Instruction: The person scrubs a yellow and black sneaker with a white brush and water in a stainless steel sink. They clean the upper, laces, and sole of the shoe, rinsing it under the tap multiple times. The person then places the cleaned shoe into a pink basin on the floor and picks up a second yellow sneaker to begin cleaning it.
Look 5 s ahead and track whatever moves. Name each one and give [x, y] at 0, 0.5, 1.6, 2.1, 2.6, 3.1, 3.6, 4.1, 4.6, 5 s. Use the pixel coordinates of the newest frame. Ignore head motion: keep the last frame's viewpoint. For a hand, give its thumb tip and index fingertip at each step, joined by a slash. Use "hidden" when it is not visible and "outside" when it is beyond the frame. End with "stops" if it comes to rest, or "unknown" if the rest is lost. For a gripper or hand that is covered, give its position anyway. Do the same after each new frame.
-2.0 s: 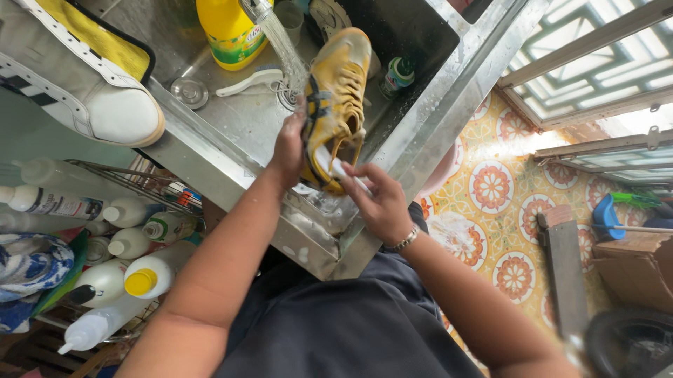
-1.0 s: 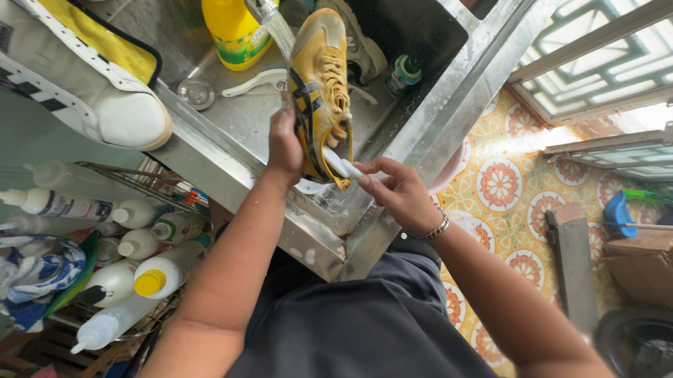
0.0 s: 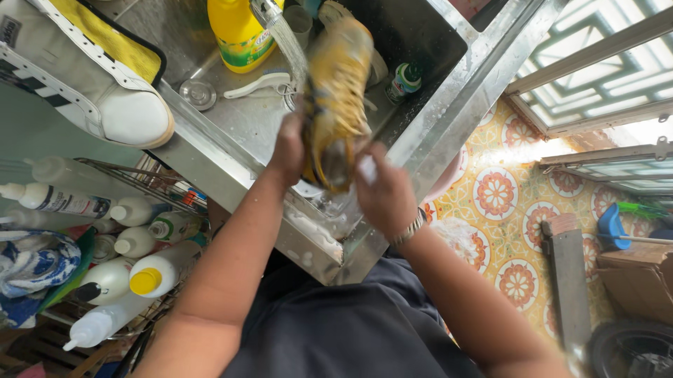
yellow sneaker with black stripes: [336, 103] [339, 116] [303, 88] [319, 99] [291, 82] [289, 76] [322, 103] [316, 106] [316, 98] [316, 98]
small white brush: [364, 166] [372, 136] [335, 157] [356, 137] [325, 159] [334, 171] hidden hidden hidden hidden
left hand: [295, 100]/[332, 101] [302, 103]/[334, 107] [277, 93]/[314, 93] [279, 95]/[314, 96] [250, 86]/[286, 80] [249, 77]/[283, 65] [291, 95]/[304, 92] [285, 57]/[291, 59] [290, 44]/[293, 45] [293, 47]/[296, 37]
right hand: [354, 168]/[359, 157] [371, 144]/[366, 125] [338, 162]/[342, 152] [344, 134]/[347, 124] [336, 166]/[332, 155] [341, 175]/[336, 169] [335, 83]/[314, 95] [320, 95]/[311, 104] [316, 89]/[310, 88] [323, 93]/[313, 84]

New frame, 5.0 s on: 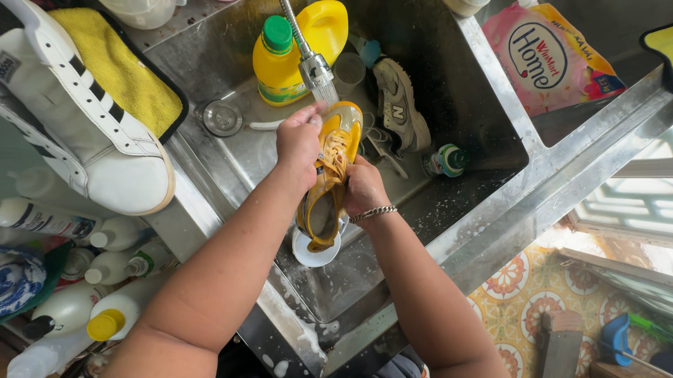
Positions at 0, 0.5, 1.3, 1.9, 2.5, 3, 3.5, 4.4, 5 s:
yellow sneaker with black stripes: [330, 170] [326, 158] [323, 176] [334, 148] [337, 134] [343, 126] [342, 121] [390, 88] [359, 146]
left hand: [319, 116]/[325, 103] [313, 108]/[316, 100] [329, 106]/[324, 105] [324, 115]/[329, 105] [311, 111]/[317, 96] [311, 110]/[316, 94] [310, 106]/[314, 91] [316, 115]/[324, 108] [346, 118]/[352, 100]
right hand: [339, 166]/[331, 151] [334, 156]/[331, 148] [326, 162]/[335, 159] [344, 143]/[352, 140] [343, 132]/[355, 132] [348, 124]/[361, 125] [346, 121]/[361, 121] [393, 94]/[412, 97] [371, 150]/[389, 136]

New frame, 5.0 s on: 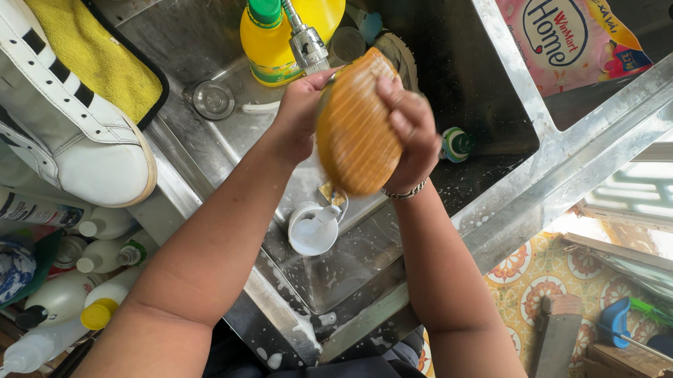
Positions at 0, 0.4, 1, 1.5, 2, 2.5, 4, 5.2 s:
yellow sneaker with black stripes: [360, 124] [348, 126] [273, 114] [188, 316] [233, 294] [223, 359] outside outside
white scrub brush with curved handle: [263, 107] [263, 107] [263, 107] [263, 107] [262, 133] outside hidden hidden
left hand: [346, 92]/[354, 73] [345, 75]/[352, 45] [291, 106]/[265, 60] [139, 370]/[148, 262] [219, 288]/[238, 226] [142, 322]/[208, 285] [244, 372]/[272, 363] outside
right hand: [371, 129]/[392, 112] [361, 138]/[373, 134] [335, 122]/[341, 112] [303, 99]/[298, 87] [289, 127]/[281, 106] [308, 218]/[308, 209] outside/[338, 353] outside/[341, 372]

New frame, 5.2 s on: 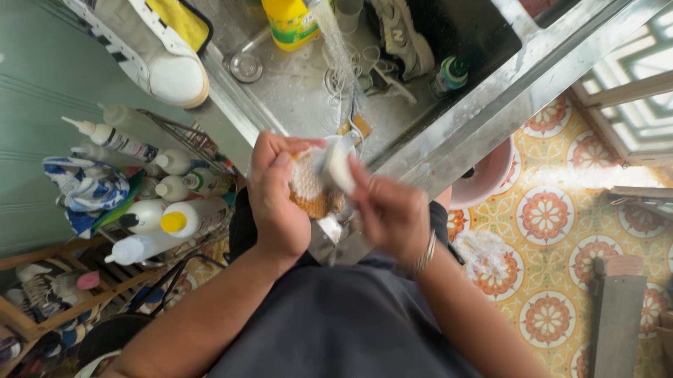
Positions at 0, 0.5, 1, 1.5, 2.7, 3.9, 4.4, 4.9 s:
yellow sneaker with black stripes: [313, 184] [313, 184] [308, 183] [287, 201] [286, 198] [288, 234] [290, 236] [289, 230]
white scrub brush with curved handle: [341, 171] [330, 188] [311, 199] [318, 206] [325, 211] [337, 192] [351, 188] [355, 188]
left hand: [281, 159]/[303, 153] [284, 162]/[308, 159] [265, 168]/[291, 158] [236, 191]/[246, 183] [221, 196]/[232, 186] [274, 254]/[269, 217] [268, 259]/[261, 223] [263, 255]/[261, 221]
right hand: [351, 198]/[345, 162] [346, 209]/[344, 172] [340, 223]/[335, 187] [335, 221]/[329, 204] [334, 235]/[329, 206] [347, 215]/[347, 188] [352, 212]/[350, 187] [355, 217]/[352, 198]

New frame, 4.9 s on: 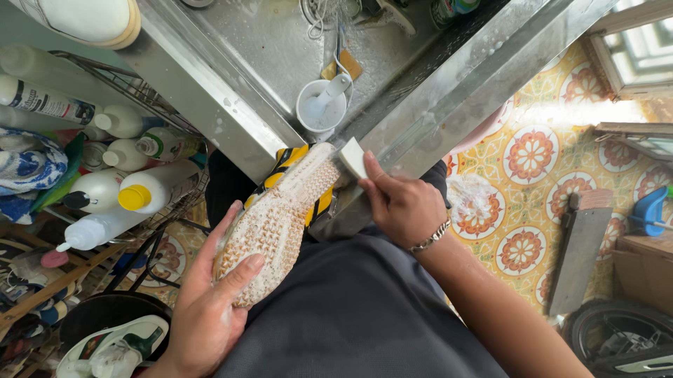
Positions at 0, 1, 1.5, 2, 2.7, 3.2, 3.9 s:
yellow sneaker with black stripes: [280, 218] [282, 223] [283, 219] [289, 213] [286, 215] [290, 130] outside
white scrub brush with curved handle: [354, 161] [309, 205] [283, 240] [281, 249] [349, 152] [424, 68] [425, 69]
left hand: [253, 256]/[245, 208] [262, 261]/[254, 207] [269, 263]/[245, 204] [279, 275]/[248, 205] [270, 266]/[253, 207] [261, 177]/[246, 122] outside
right hand: [355, 194]/[349, 171] [329, 231]/[319, 194] [327, 254]/[310, 218] [332, 248]/[307, 215] [352, 185]/[346, 172] [417, 101]/[434, 66] [420, 96]/[444, 58]

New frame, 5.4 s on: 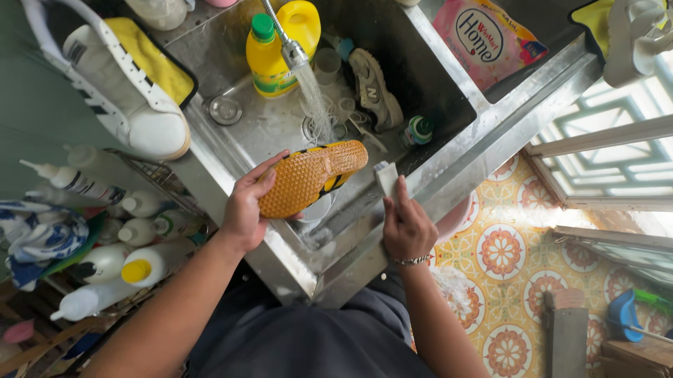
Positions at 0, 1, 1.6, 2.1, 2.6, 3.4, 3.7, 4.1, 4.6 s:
yellow sneaker with black stripes: [310, 176] [313, 257] [314, 254] [315, 257] [333, 254] [340, 260] [351, 260] [370, 247] [302, 259]
white scrub brush with curved handle: [388, 180] [371, 227] [372, 227] [366, 236] [398, 225] [419, 277] [429, 264] [402, 273] [313, 298]
left hand: [270, 172]/[288, 153] [292, 295]/[294, 265] [293, 295]/[297, 267] [295, 297]/[296, 268] [316, 294]/[302, 272] [408, 283]/[405, 244] [411, 291]/[410, 250] [389, 282]/[380, 246] [295, 302]/[257, 286]
right hand: [387, 200]/[401, 176] [372, 250]/[373, 228] [376, 263]/[370, 235] [372, 257]/[373, 233] [401, 242]/[400, 228] [424, 293]/[435, 270] [434, 282]/[439, 257] [408, 293]/[415, 269] [331, 315]/[326, 288]

